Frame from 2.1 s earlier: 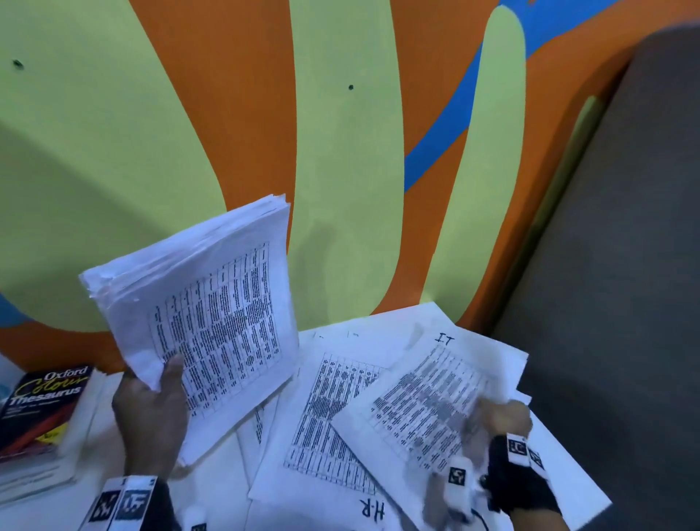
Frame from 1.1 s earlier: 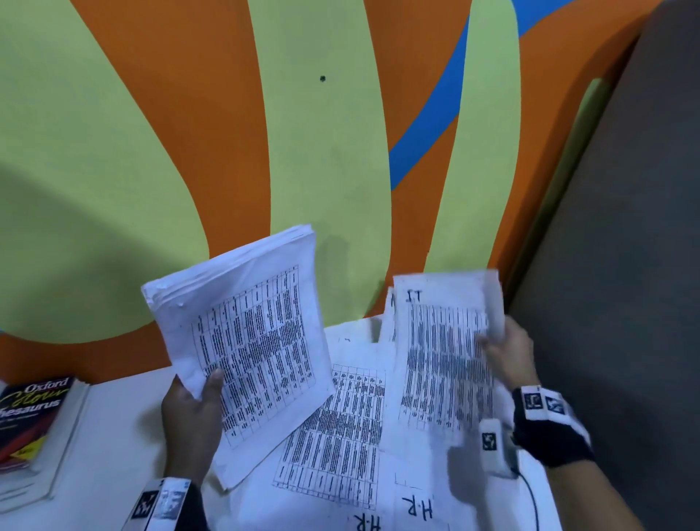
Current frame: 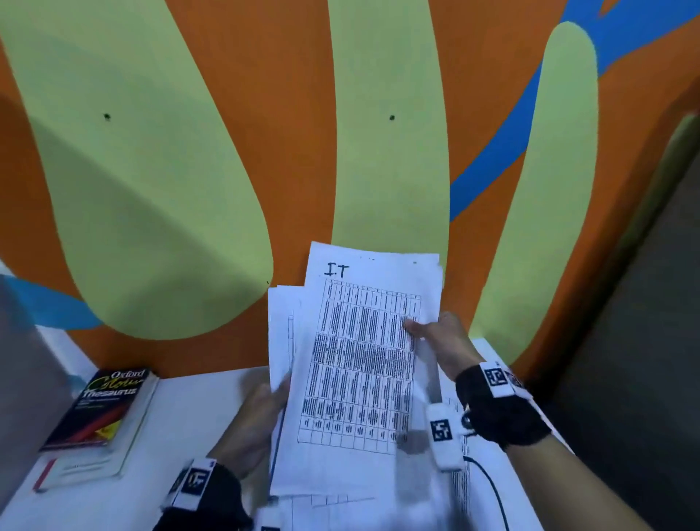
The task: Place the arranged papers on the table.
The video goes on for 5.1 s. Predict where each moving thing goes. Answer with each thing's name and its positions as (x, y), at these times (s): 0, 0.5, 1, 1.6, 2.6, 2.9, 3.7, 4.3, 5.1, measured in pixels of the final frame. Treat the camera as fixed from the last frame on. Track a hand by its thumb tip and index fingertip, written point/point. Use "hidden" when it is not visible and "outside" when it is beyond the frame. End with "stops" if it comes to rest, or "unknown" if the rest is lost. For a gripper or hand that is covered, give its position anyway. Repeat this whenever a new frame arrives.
thick stack of printed papers: (287, 372) (339, 342) (339, 374) (338, 353) (341, 368) (280, 354) (205, 353) (213, 361) (181, 370)
loose printed sheets: hidden hidden hidden hidden hidden (373, 453) (426, 464) (432, 425) (329, 467)
left hand: (300, 369)/(322, 367) (316, 365)/(300, 338) (311, 370)/(282, 336) (295, 335)/(288, 318) (318, 374)/(303, 378) (263, 366)/(259, 368) (189, 374)/(179, 399) (194, 379)/(178, 410) (165, 385)/(145, 409)
right hand: (409, 322)/(422, 320) (393, 315)/(423, 265) (394, 315)/(433, 258) (399, 293)/(435, 243) (389, 359)/(400, 337) (388, 434)/(432, 420) (456, 462)/(467, 467) (457, 405)/(471, 404) (358, 434)/(380, 407)

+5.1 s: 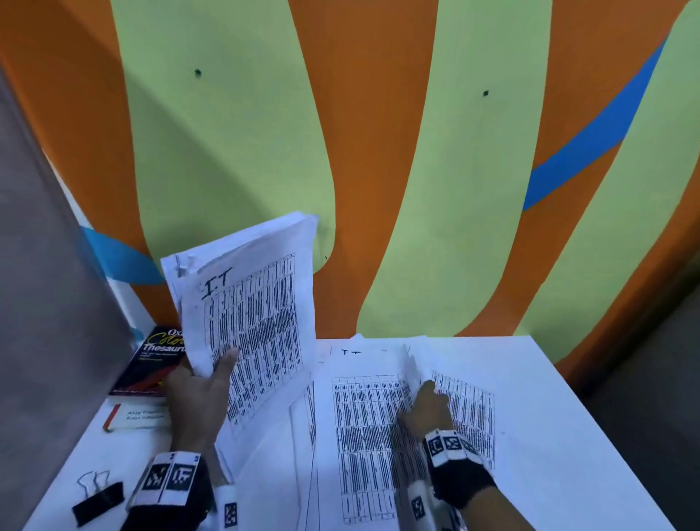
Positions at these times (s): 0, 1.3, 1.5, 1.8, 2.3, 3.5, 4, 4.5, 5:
thick stack of printed papers: (254, 334) (389, 315) (388, 361) (391, 359) (396, 332) (267, 315) (265, 314) (258, 312) (252, 309)
loose printed sheets: hidden (385, 444) (385, 444) (385, 444) (385, 444) (353, 427) (425, 432) (469, 405) (403, 424)
left hand: (237, 347)/(223, 367) (355, 328)/(297, 286) (354, 358)/(311, 313) (352, 351)/(336, 328) (343, 335)/(328, 310) (240, 330)/(233, 325) (239, 332)/(234, 329) (231, 329)/(228, 324) (221, 322)/(215, 316)
right hand: (402, 416)/(424, 392) (452, 315)/(467, 296) (438, 346)/(476, 307) (452, 304)/(477, 251) (458, 311)/(472, 305) (391, 404)/(395, 407) (468, 442)/(486, 441) (517, 408)/(516, 389) (434, 417)/(447, 393)

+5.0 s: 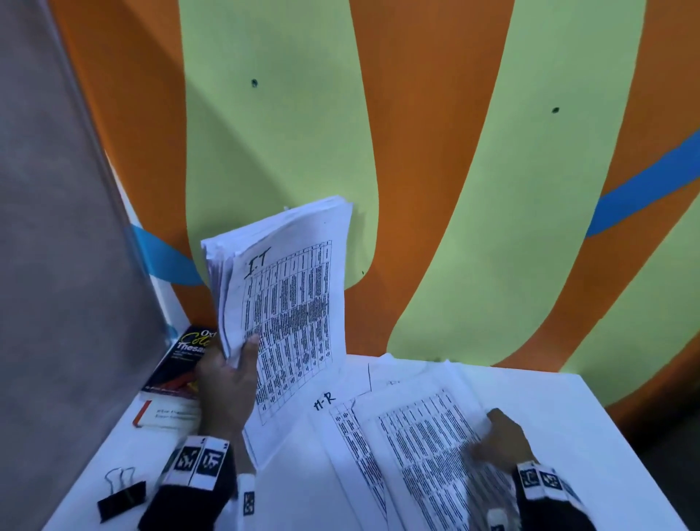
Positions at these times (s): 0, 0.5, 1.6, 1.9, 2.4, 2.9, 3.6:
thick stack of printed papers: (287, 323) (294, 329) (248, 328) (242, 315) (372, 386) (421, 333) (432, 364)
loose printed sheets: (432, 460) (429, 467) (385, 459) (433, 437) (459, 352) hidden hidden
left hand: (255, 334)/(250, 326) (268, 339)/(261, 343) (222, 341)/(212, 327) (219, 329)/(214, 320) (337, 375)/(322, 371) (368, 342)/(342, 309) (379, 361)/(366, 327)
right hand: (467, 456)/(482, 430) (463, 451)/(477, 441) (426, 433)/(432, 420) (471, 423)/(477, 419) (454, 374)/(440, 355) (472, 348)/(480, 329) (476, 364)/(503, 340)

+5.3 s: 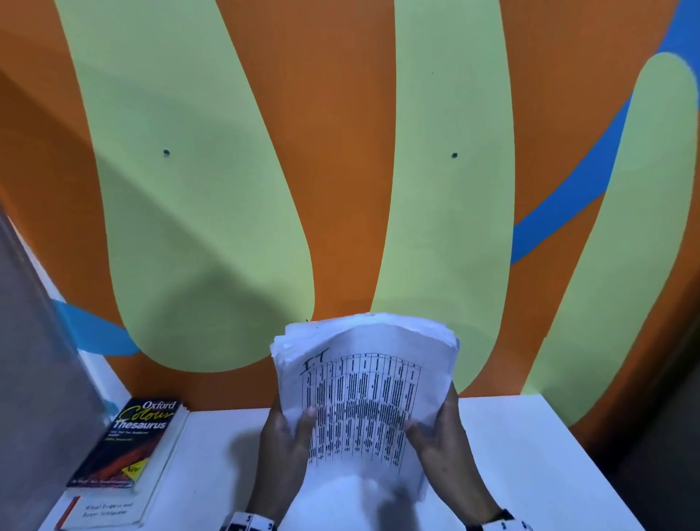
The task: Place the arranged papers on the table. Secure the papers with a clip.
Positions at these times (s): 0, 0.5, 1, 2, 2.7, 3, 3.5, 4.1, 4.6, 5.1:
thick stack of printed papers: (363, 407) (364, 392) (365, 375) (359, 430) (357, 433) (352, 425) (368, 404) (363, 410) (350, 423) (100, 373)

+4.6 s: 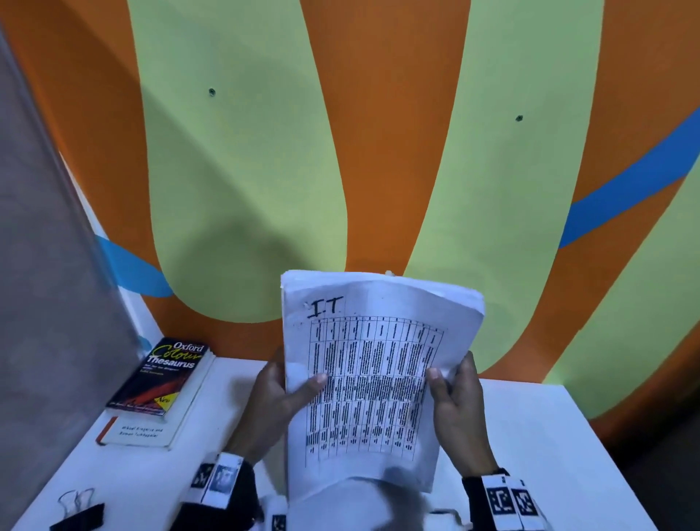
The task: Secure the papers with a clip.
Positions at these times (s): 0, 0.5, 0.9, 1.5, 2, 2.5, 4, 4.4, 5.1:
thick stack of printed papers: (374, 385) (144, 304) (33, 330) (24, 333) (269, 389) (362, 397) (383, 398) (371, 400) (372, 394)
black binder clip: (80, 517) (68, 524) (57, 530) outside (329, 376) (431, 417) (429, 312) (338, 322) (365, 317)
left hand: (326, 376)/(320, 358) (105, 297)/(100, 325) outside outside (225, 374)/(219, 383) (322, 396)/(322, 368) (346, 332)/(349, 334) (347, 340)/(351, 348) (347, 336)/(345, 346)
right hand: (430, 366)/(435, 348) (222, 466)/(225, 451) (58, 530)/(75, 508) (116, 513)/(111, 520) (375, 378)/(384, 382) (450, 404)/(450, 403) (477, 339)/(485, 328) (365, 324)/(365, 317) (385, 305)/(369, 269)

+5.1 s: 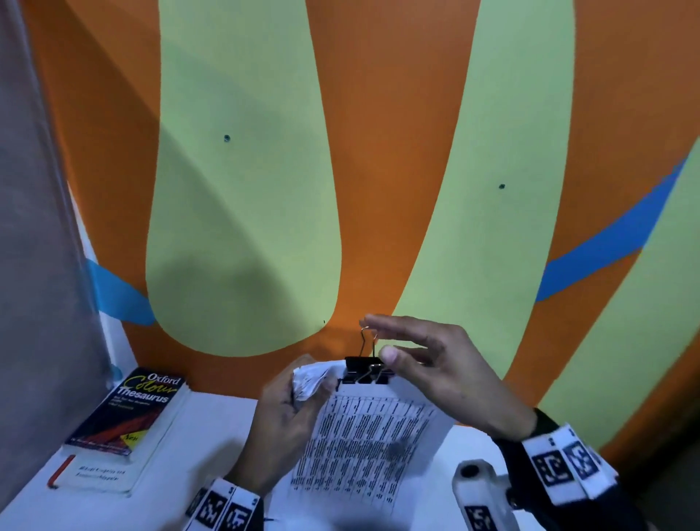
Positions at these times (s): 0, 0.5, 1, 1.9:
thick stack of printed papers: (361, 443) (351, 450) (362, 417) (341, 511)
black binder clip: (364, 368) (375, 369) (355, 330) (337, 409)
left hand: (340, 382)/(336, 391) (345, 377)/(347, 381) (327, 346)/(331, 329) (302, 500)/(293, 465)
right hand: (379, 354)/(365, 316) (387, 402)/(385, 339) (414, 389)/(413, 373) outside/(396, 526)

